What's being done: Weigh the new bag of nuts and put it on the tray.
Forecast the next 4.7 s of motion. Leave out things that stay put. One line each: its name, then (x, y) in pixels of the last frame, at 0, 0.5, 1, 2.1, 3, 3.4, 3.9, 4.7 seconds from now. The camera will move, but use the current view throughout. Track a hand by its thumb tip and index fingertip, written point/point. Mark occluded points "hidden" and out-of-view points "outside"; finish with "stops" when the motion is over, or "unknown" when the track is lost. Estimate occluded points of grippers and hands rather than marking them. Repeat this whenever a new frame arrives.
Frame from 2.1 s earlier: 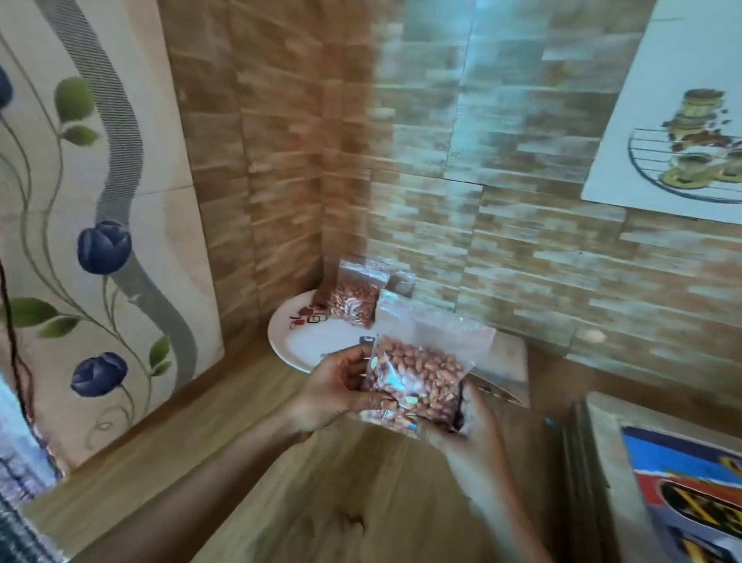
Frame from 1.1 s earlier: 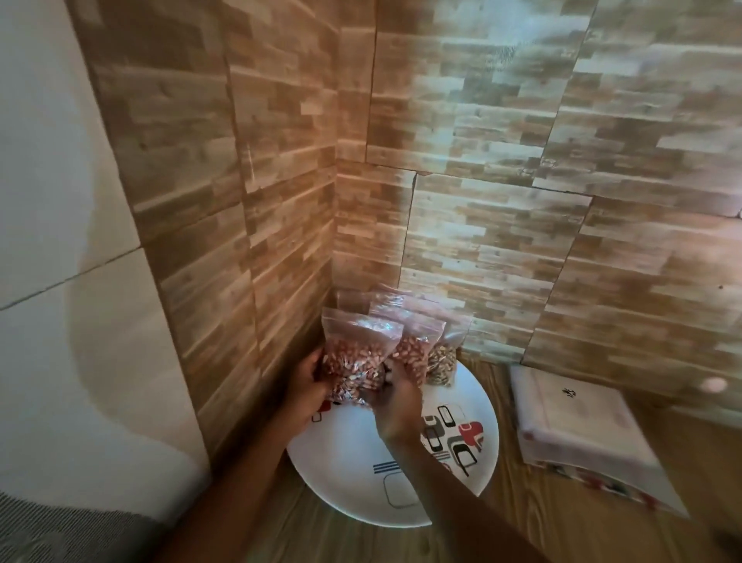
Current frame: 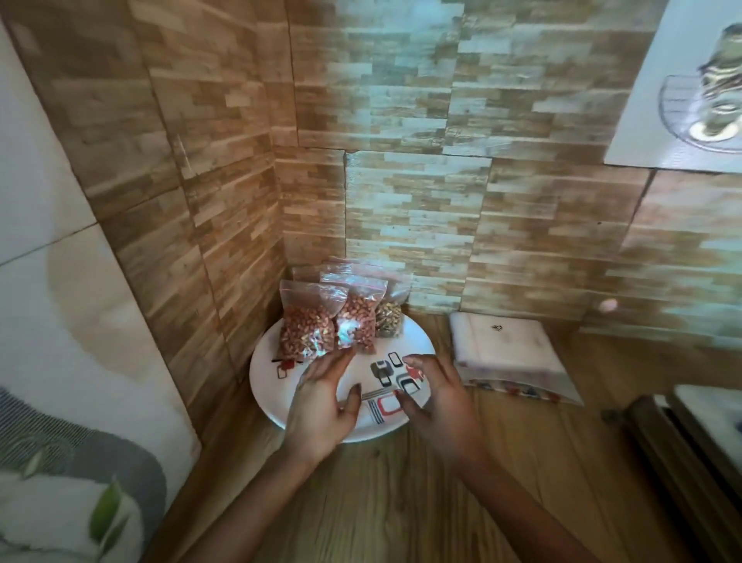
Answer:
left hand: (359, 384)/(354, 346) (572, 488)/(557, 418) outside outside outside outside outside outside
right hand: (398, 391)/(401, 359) (588, 493)/(578, 436) outside outside outside outside outside outside

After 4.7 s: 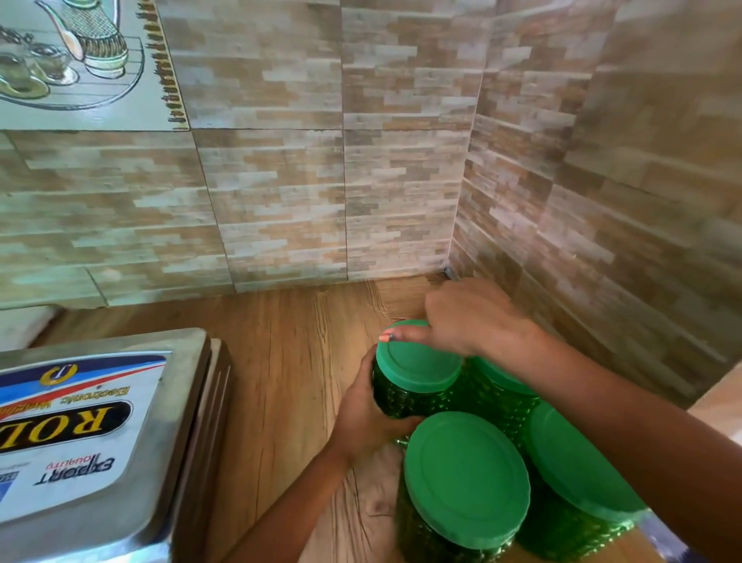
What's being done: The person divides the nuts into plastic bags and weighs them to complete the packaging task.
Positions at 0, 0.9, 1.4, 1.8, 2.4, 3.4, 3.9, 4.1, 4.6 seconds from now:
green jar lid: (419, 358) (419, 357) (412, 357) (412, 358) (410, 361) (412, 282) (471, 285) (482, 295) (508, 333)
green textured jar: (414, 397) (413, 396) (413, 403) (410, 398) (406, 398) (410, 313) (461, 316) (476, 316) (503, 375)
green textured jar: (501, 404) (501, 404) (501, 404) (501, 404) (501, 404) (501, 404) (498, 388) (467, 385) (421, 395)
green jar lid: (501, 374) (501, 374) (501, 374) (501, 374) (501, 374) (501, 374) (513, 352) (477, 350) (428, 358)
left hand: (433, 421)/(392, 345) (431, 419)/(392, 344) (431, 419)/(392, 346) (434, 421)/(392, 343) (433, 422)/(393, 345) (458, 434)/(425, 360) (497, 426)/(478, 337) (464, 428)/(446, 346) (425, 441)/(395, 353)
right hand: (381, 341)/(448, 334) (381, 359)/(426, 340) (372, 383)/(403, 329) (410, 397)/(374, 326) (397, 400)/(368, 323) (394, 305)/(390, 262) (451, 307)/(450, 259) (462, 319)/(462, 267) (481, 364)/(484, 297)

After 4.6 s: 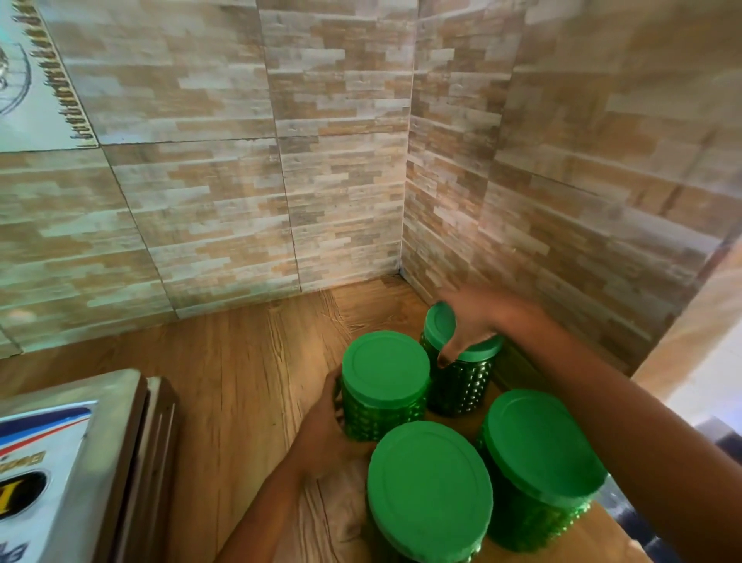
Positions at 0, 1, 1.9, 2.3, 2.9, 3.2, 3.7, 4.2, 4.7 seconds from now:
green jar lid: (460, 331) (464, 350) (460, 351) (474, 353) stops
green textured jar: (459, 374) (465, 395) (465, 402) (464, 400) stops
left hand: (391, 452)/(353, 364) (393, 461)/(360, 369) (375, 469)/(321, 378) (274, 502)/(271, 415) outside outside unknown
right hand: (438, 366)/(435, 297) (438, 389)/(438, 314) (434, 395)/(447, 319) (360, 404)/(357, 336) outside/(51, 541) outside outside unknown

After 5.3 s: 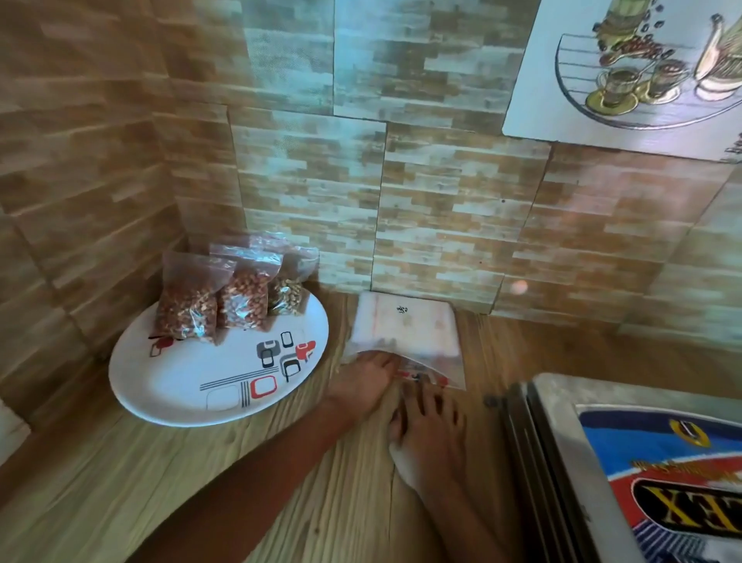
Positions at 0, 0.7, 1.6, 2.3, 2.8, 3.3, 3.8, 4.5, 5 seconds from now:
empty clear zip bag: hidden hidden (377, 361) outside outside outside outside outside outside
left hand: (388, 370)/(401, 350) (373, 338)/(383, 328) (360, 324)/(353, 287) (470, 503)/(461, 417) outside outside outside outside outside
right hand: (396, 423)/(403, 404) (395, 416)/(407, 390) (396, 408)/(404, 395) (482, 545)/(483, 554) outside outside outside outside outside

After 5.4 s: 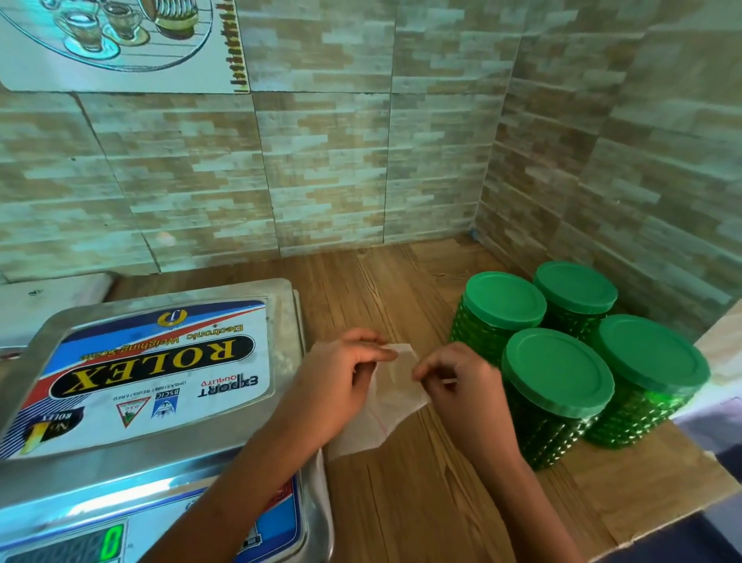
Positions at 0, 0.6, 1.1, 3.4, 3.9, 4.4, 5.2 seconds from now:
empty clear zip bag: (380, 404) (385, 421) (380, 432) (409, 434) (416, 437) (422, 440) (404, 437)
left hand: (378, 360)/(402, 349) (392, 359)/(434, 334) (397, 366)/(421, 377) (399, 501)/(441, 347) unknown
right hand: (418, 372)/(409, 375) (399, 387)/(382, 373) (390, 416)/(386, 412) unknown

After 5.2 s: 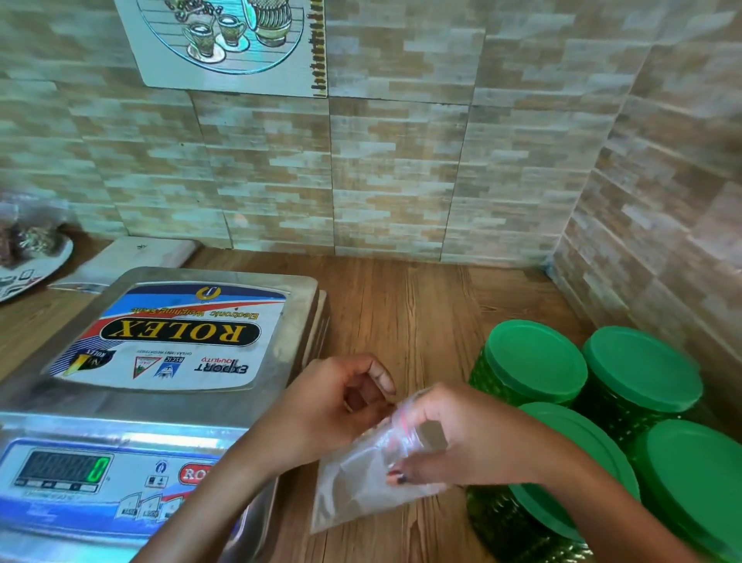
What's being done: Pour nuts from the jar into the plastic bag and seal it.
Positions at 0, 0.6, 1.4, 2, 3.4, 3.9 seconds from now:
green textured jar: (516, 389) (516, 389) (509, 394) (453, 386) (445, 393) (445, 394)
green jar lid: (534, 360) (534, 360) (534, 358) (461, 339) (465, 346) (463, 350)
empty clear zip bag: (371, 474) (390, 467) (363, 467) (364, 450) stops
left hand: (391, 408)/(401, 397) (402, 485)/(411, 352) (406, 442)/(383, 332) (453, 343)/(454, 301) (441, 389)/(447, 304) (420, 380)/(482, 313)
right hand: (380, 465)/(395, 461) (395, 452)/(381, 451) (496, 382)/(493, 295) (463, 391)/(471, 282) (467, 409)/(461, 329) (468, 409)/(463, 329)

